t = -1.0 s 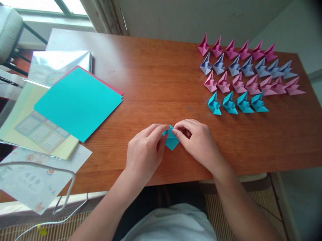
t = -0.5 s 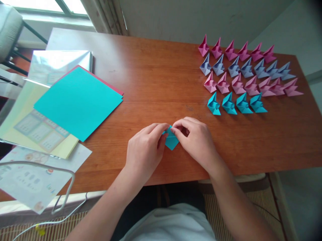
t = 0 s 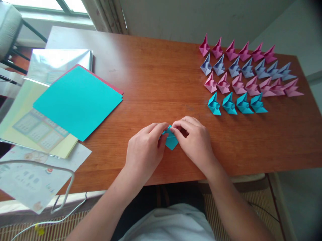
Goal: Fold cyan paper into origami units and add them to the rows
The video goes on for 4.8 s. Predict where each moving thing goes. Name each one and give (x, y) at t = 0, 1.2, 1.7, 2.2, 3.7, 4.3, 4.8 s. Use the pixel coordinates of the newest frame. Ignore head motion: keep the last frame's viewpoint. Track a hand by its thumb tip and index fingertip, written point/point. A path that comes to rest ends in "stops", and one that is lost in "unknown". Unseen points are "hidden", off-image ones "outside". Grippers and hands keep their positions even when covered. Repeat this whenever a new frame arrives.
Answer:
small folded cyan paper: (171, 138) (173, 138) (173, 138) (169, 132) (170, 134) (170, 132) (172, 137)
left hand: (165, 133)/(168, 129) (164, 133)/(169, 127) (165, 134)/(169, 129) (188, 160)/(178, 136) (191, 164)/(181, 137) (183, 159)/(178, 137) (165, 157)/(166, 139)
right hand: (172, 128)/(172, 131) (172, 125)/(168, 127) (172, 124)/(168, 127) (171, 125)/(169, 128) (171, 125)/(172, 126) (189, 145)/(178, 134) (192, 145)/(178, 135)

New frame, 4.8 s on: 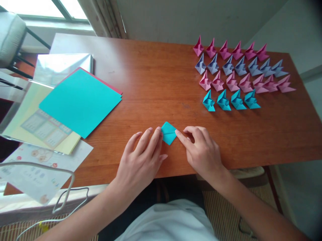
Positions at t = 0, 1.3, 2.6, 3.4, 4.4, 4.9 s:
left hand: (162, 152)/(163, 136) (165, 145)/(167, 135) (163, 140)/(162, 130) (161, 145)/(168, 136) (161, 138)/(168, 134) (160, 140)/(168, 136)
right hand: (188, 140)/(175, 131) (174, 132)/(178, 133) (178, 136)/(173, 130) (175, 129)/(173, 130) (181, 139)/(174, 138) (182, 139)/(174, 136)

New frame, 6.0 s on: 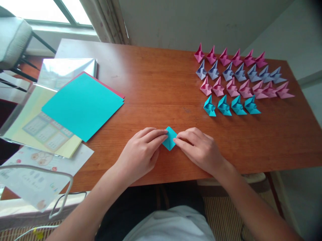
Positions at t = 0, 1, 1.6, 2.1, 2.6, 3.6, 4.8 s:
left hand: (158, 144)/(171, 138) (164, 140)/(168, 137) (167, 136)/(168, 139) (167, 138)/(168, 140) (159, 138)/(162, 140) (161, 134)/(161, 136) (164, 132)/(166, 131)
right hand: (180, 144)/(174, 142) (180, 138)/(176, 140) (178, 135)/(176, 139) (172, 140)/(169, 141) (171, 137)/(168, 140) (170, 134)/(172, 136) (176, 133)/(179, 138)

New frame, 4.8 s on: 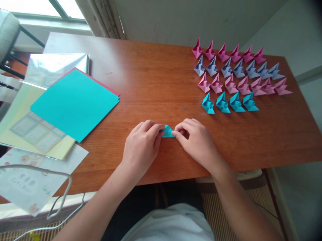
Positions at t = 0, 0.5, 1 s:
right hand: (174, 132)/(177, 136) (168, 126)/(169, 128) (168, 124)/(169, 129)

